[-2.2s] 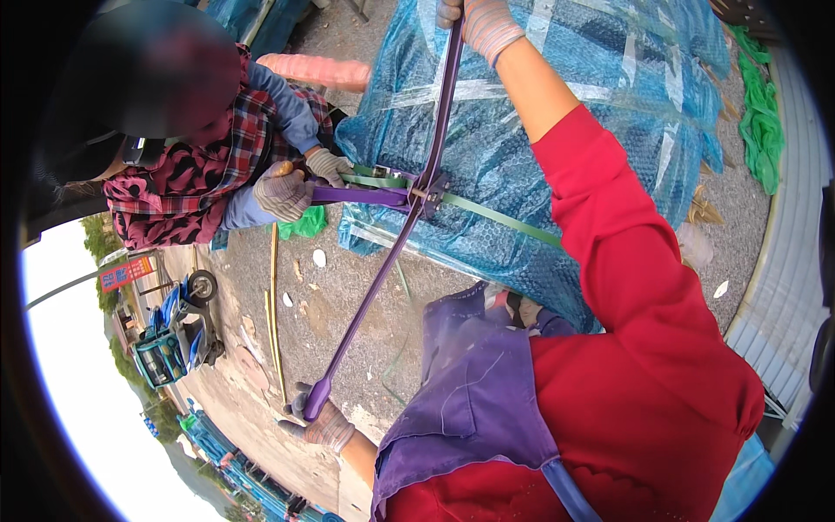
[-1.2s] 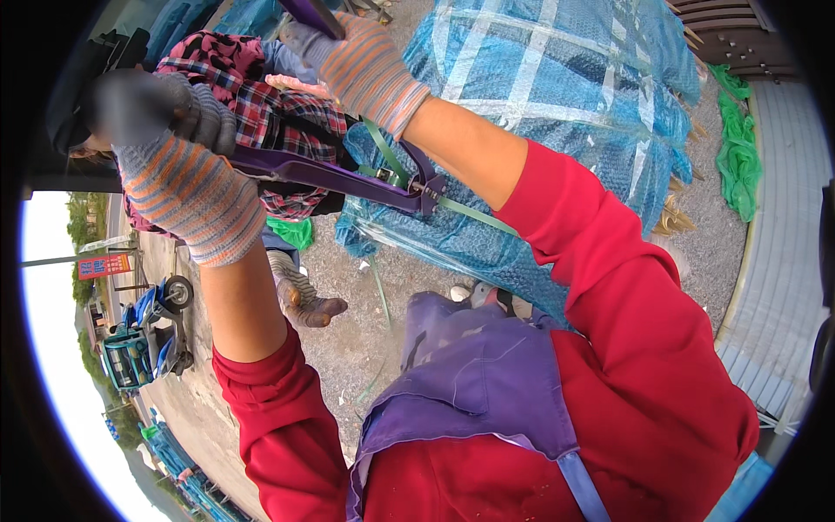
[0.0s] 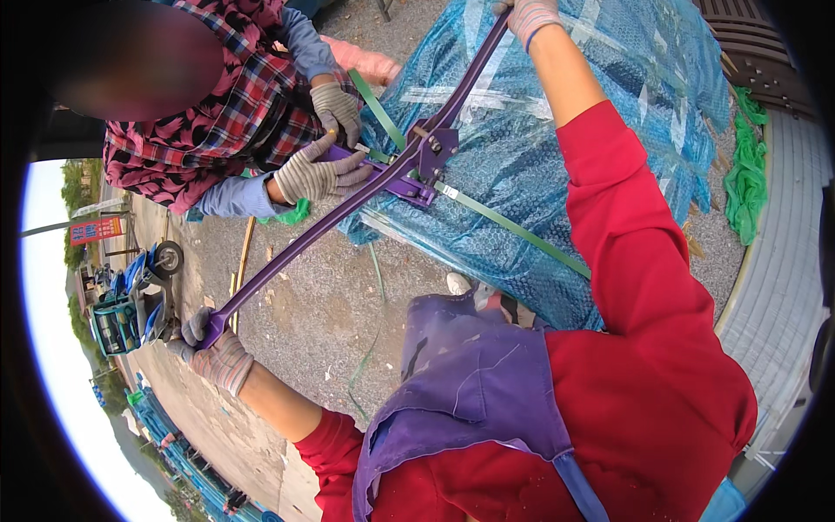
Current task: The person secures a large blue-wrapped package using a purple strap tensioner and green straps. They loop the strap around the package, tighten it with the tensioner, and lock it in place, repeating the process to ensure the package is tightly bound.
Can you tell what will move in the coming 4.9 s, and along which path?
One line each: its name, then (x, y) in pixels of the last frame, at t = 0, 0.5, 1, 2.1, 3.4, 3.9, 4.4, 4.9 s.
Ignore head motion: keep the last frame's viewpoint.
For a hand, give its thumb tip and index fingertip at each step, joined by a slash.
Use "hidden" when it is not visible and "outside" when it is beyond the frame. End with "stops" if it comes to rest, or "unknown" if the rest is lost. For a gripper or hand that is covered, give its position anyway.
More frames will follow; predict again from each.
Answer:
purple long-handled strap crimper: (425, 144) (444, 184) (447, 187) (454, 193) (451, 197) (440, 180) (387, 379) (414, 403)
left hand: (166, 343)/(186, 345) (180, 356)/(205, 361) (196, 376)/(209, 371) (254, 411)/(264, 397) (184, 310)/(213, 296) (189, 345)/(212, 349) (253, 493)/(152, 336) (350, 458)/(403, 361)
right hand: outside outside/(499, 20) outside/(487, 21) (512, 13)/(498, 36) (513, 27)/(498, 41) (571, 44)/(538, 54) (471, 339)/(485, 281) (444, 413)/(474, 377)

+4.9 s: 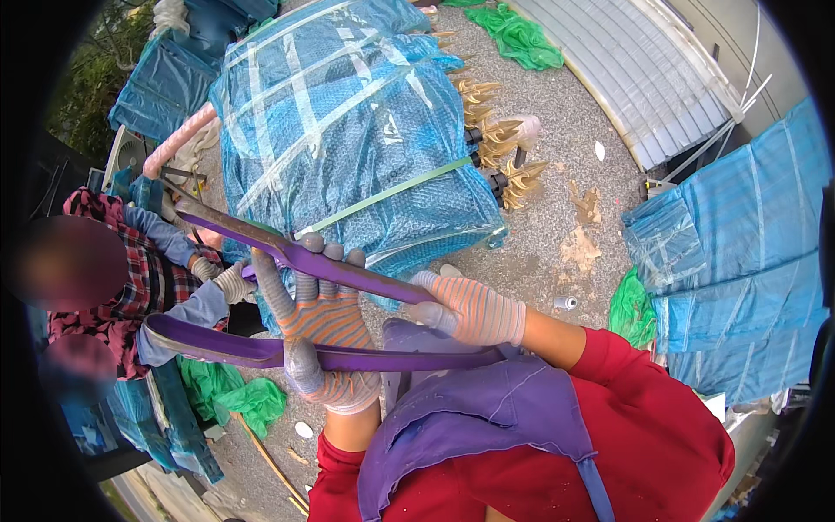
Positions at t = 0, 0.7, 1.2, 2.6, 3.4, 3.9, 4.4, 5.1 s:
purple long-handled strap crimper: (346, 313) (560, 220) (666, 213) (588, 56) (507, 18) outside outside (314, 71)
left hand: (280, 351)/(268, 247) (598, 231)/(561, 183) (507, 181)/(492, 175) (471, 99)/(461, 103) (397, 25)/(372, 31) (412, 4)/(394, 14) outside (370, 45)/(350, 71)
right hand: (414, 326)/(410, 286) (588, 309)/(608, 251) (660, 261)/(671, 230) (610, 84)/(605, 72) (539, 33)/(530, 27) outside outside outside/(349, 9)

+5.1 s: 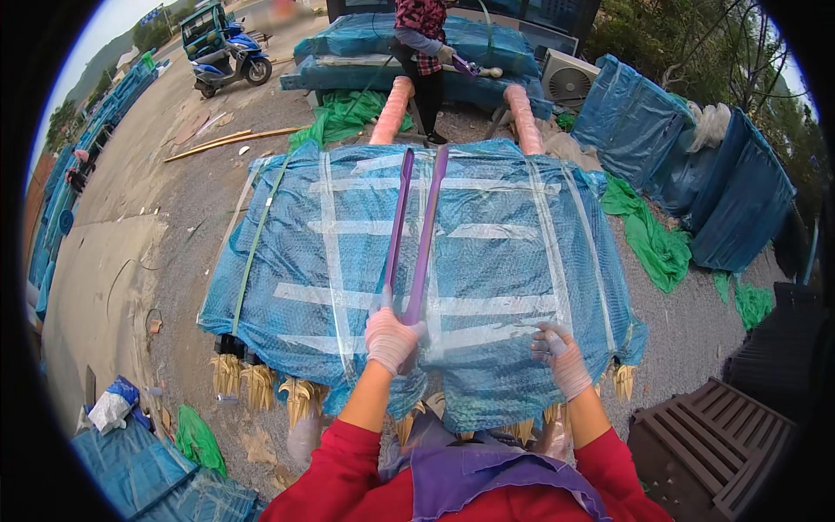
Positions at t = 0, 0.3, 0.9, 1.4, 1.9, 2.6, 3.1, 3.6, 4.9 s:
purple long-handled strap crimper: (410, 248) (397, 248) (400, 252) (391, 259) stops
left hand: (421, 329)/(380, 288) (403, 322)/(369, 287) (416, 321)/(383, 287) (528, 383)/(506, 351) (586, 357)/(581, 335) (585, 327)/(560, 314) (585, 335)/(569, 318) (592, 336)/(565, 329) (560, 290)/(553, 305)
right hand: (549, 333)/(540, 327) (577, 377)/(571, 371) (582, 413)/(580, 407) (609, 451)/(606, 446) (604, 476)/(602, 470) (653, 429)/(650, 425) (658, 403)/(653, 400) (651, 310)/(644, 307) (615, 246)/(607, 243)

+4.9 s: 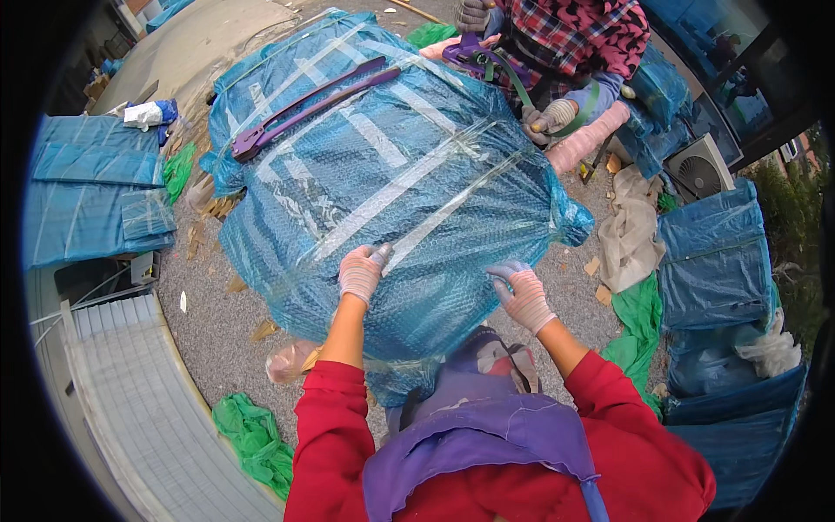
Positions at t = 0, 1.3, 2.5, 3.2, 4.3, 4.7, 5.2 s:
left hand: (388, 249)/(379, 259) (388, 256)/(376, 269) (363, 274)/(357, 267) (412, 231)/(390, 204) (329, 246)/(302, 247) stops
right hand: (496, 286)/(491, 272) (413, 225)/(412, 216) (409, 224)/(411, 215) (533, 156)/(529, 154) (498, 162)/(495, 160) (507, 145)/(500, 146) (509, 145)/(502, 145)

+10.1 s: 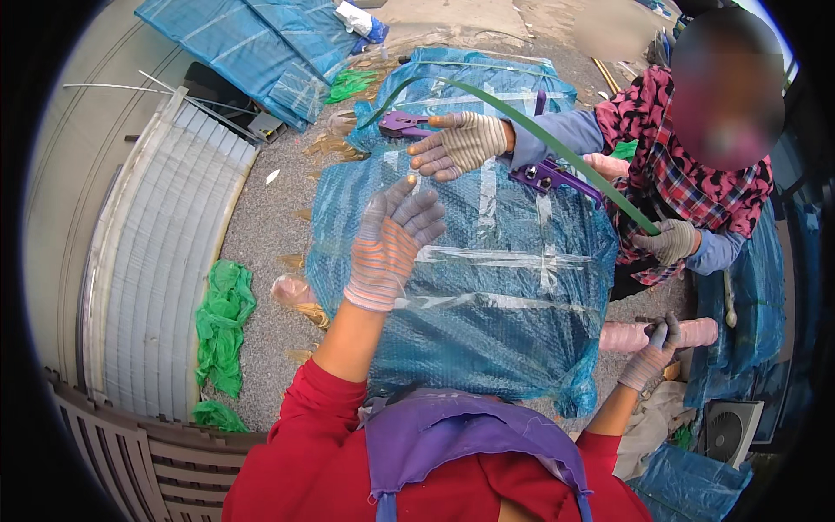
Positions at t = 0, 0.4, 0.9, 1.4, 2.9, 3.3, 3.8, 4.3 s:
green plastic strap: (535, 128) (535, 128) (509, 259) (265, 236) (370, 243) (354, 249) (371, 256) (367, 263)
left hand: (382, 195)/(413, 179) (483, 243)/(469, 197) (462, 270)/(471, 245) (179, 294)/(189, 300) (376, 371)/(377, 372) (387, 373)/(396, 377) (425, 404)/(432, 408) (377, 399)/(385, 403)
right hand: (664, 322)/(668, 312) (604, 219)/(626, 179) (585, 271)/(594, 251) (577, 238)/(584, 225) (381, 274)/(384, 253) (364, 268)/(366, 248) (354, 254)/(357, 236) (349, 270)/(357, 254)

